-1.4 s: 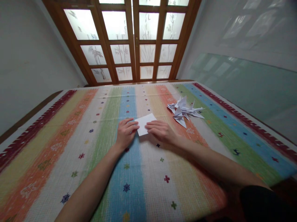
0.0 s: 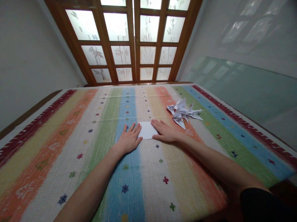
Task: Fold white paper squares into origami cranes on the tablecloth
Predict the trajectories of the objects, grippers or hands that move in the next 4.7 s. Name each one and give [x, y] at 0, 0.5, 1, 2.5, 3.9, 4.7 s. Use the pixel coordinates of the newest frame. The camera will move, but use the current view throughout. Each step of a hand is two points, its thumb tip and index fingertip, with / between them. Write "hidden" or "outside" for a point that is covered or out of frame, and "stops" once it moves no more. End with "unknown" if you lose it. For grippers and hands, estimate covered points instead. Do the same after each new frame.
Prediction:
white folded origami paper: [147, 130] [145, 128] [145, 129] [142, 126] [143, 127] [141, 131]
left hand: [141, 137]/[142, 127] [137, 130]/[134, 118] [144, 138]/[139, 119] [143, 143]/[138, 119] [136, 127]/[136, 123] [135, 127]/[136, 122]
right hand: [152, 136]/[149, 123] [154, 135]/[151, 123] [152, 130]/[156, 129] unknown

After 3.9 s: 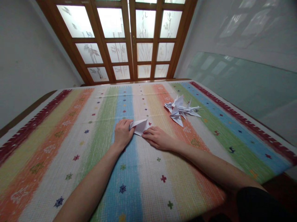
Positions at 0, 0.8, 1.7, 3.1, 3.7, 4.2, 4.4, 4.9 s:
left hand: [133, 126]/[134, 122] [133, 127]/[133, 122] [139, 132]/[137, 134] [135, 131]/[141, 130] [140, 133]/[140, 125] [144, 137]/[140, 124] [142, 135]/[139, 124] [138, 134]/[139, 124]
right hand: [148, 140]/[141, 138] [147, 127]/[137, 127] [148, 124]/[150, 123] [146, 125]/[141, 126] [151, 149]/[142, 144] [143, 138]/[140, 127] [141, 136]/[139, 123] [142, 144]/[139, 130]

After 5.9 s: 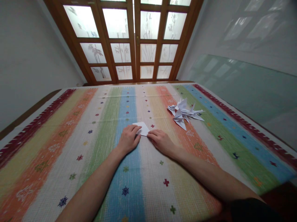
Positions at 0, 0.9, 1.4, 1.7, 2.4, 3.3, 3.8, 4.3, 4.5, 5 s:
white folded origami paper: [143, 129] [146, 134] [145, 132] [145, 132] [146, 139] stops
left hand: [139, 135]/[141, 128] [140, 142]/[145, 132] [138, 138]/[143, 135] [142, 137]/[142, 132] [143, 140]/[141, 141] [140, 135]/[138, 135] [141, 138]/[146, 135] [139, 137]/[144, 135] [140, 137]/[142, 135] [140, 136]/[139, 129]
right hand: [150, 138]/[147, 138] [156, 134]/[151, 130] [154, 137]/[148, 134] [156, 136]/[150, 131] [152, 138]/[149, 139] [149, 131]/[152, 134] [149, 139]/[146, 138] [153, 138]/[153, 139] [153, 134]/[150, 131] [151, 134]/[149, 132]

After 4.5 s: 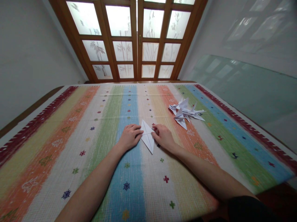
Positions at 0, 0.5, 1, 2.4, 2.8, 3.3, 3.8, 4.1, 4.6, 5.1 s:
left hand: [141, 135]/[143, 133] [141, 134]/[141, 127] [140, 132]/[143, 132] [137, 129]/[139, 130] [137, 131]/[138, 133] [138, 132]/[139, 133] [143, 135]/[143, 132] [148, 142]/[149, 131] [149, 147]/[147, 130] [141, 140]/[146, 133]
right hand: [154, 133]/[151, 130] [152, 133]/[150, 131] [158, 128]/[155, 126] [151, 129]/[148, 130] [150, 132]/[148, 134] [150, 133]/[149, 134] [151, 134]/[149, 136] [153, 135]/[149, 134] [156, 131]/[152, 128] [152, 137]/[149, 136]

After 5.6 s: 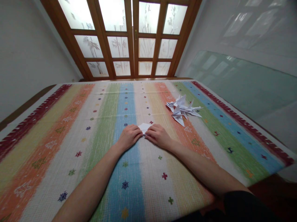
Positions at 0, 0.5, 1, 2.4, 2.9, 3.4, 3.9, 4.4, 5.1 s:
left hand: [143, 134]/[142, 136] [140, 131]/[137, 134] [138, 132]/[137, 134] [136, 131]/[133, 131] [144, 136]/[142, 137] [141, 131]/[137, 123] [140, 128]/[133, 128] [145, 134]/[144, 130] [139, 130]/[139, 121]
right hand: [145, 136]/[146, 135] [147, 130]/[148, 134] [146, 134]/[145, 132] [147, 134]/[149, 134] [150, 137]/[149, 138] [148, 137]/[149, 138] [150, 131]/[150, 130] [148, 134]/[148, 134] [150, 127]/[147, 126]

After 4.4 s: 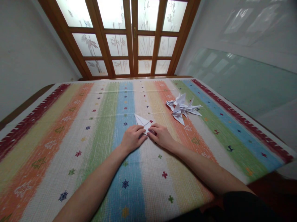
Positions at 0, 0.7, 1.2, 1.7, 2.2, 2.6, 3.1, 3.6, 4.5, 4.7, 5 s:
white folded origami paper: [144, 125] [144, 126] [144, 128] [144, 133] [146, 131] [148, 133] [144, 129] [142, 129] [141, 130] stops
left hand: [145, 133]/[144, 129] [139, 129]/[139, 120] [136, 128]/[139, 130] [137, 131]/[140, 130] [142, 132]/[141, 130] [147, 141]/[147, 134] [142, 135]/[142, 137] [139, 132]/[135, 136] [138, 130]/[134, 130] stops
right hand: [148, 133]/[148, 133] [150, 126]/[146, 125] [155, 129]/[147, 128] [155, 128]/[148, 125] [151, 140]/[144, 141] [154, 132]/[148, 131] [149, 138]/[149, 132] [145, 129]/[147, 132] [147, 128]/[141, 122] [142, 126]/[137, 123] [143, 125]/[140, 126]

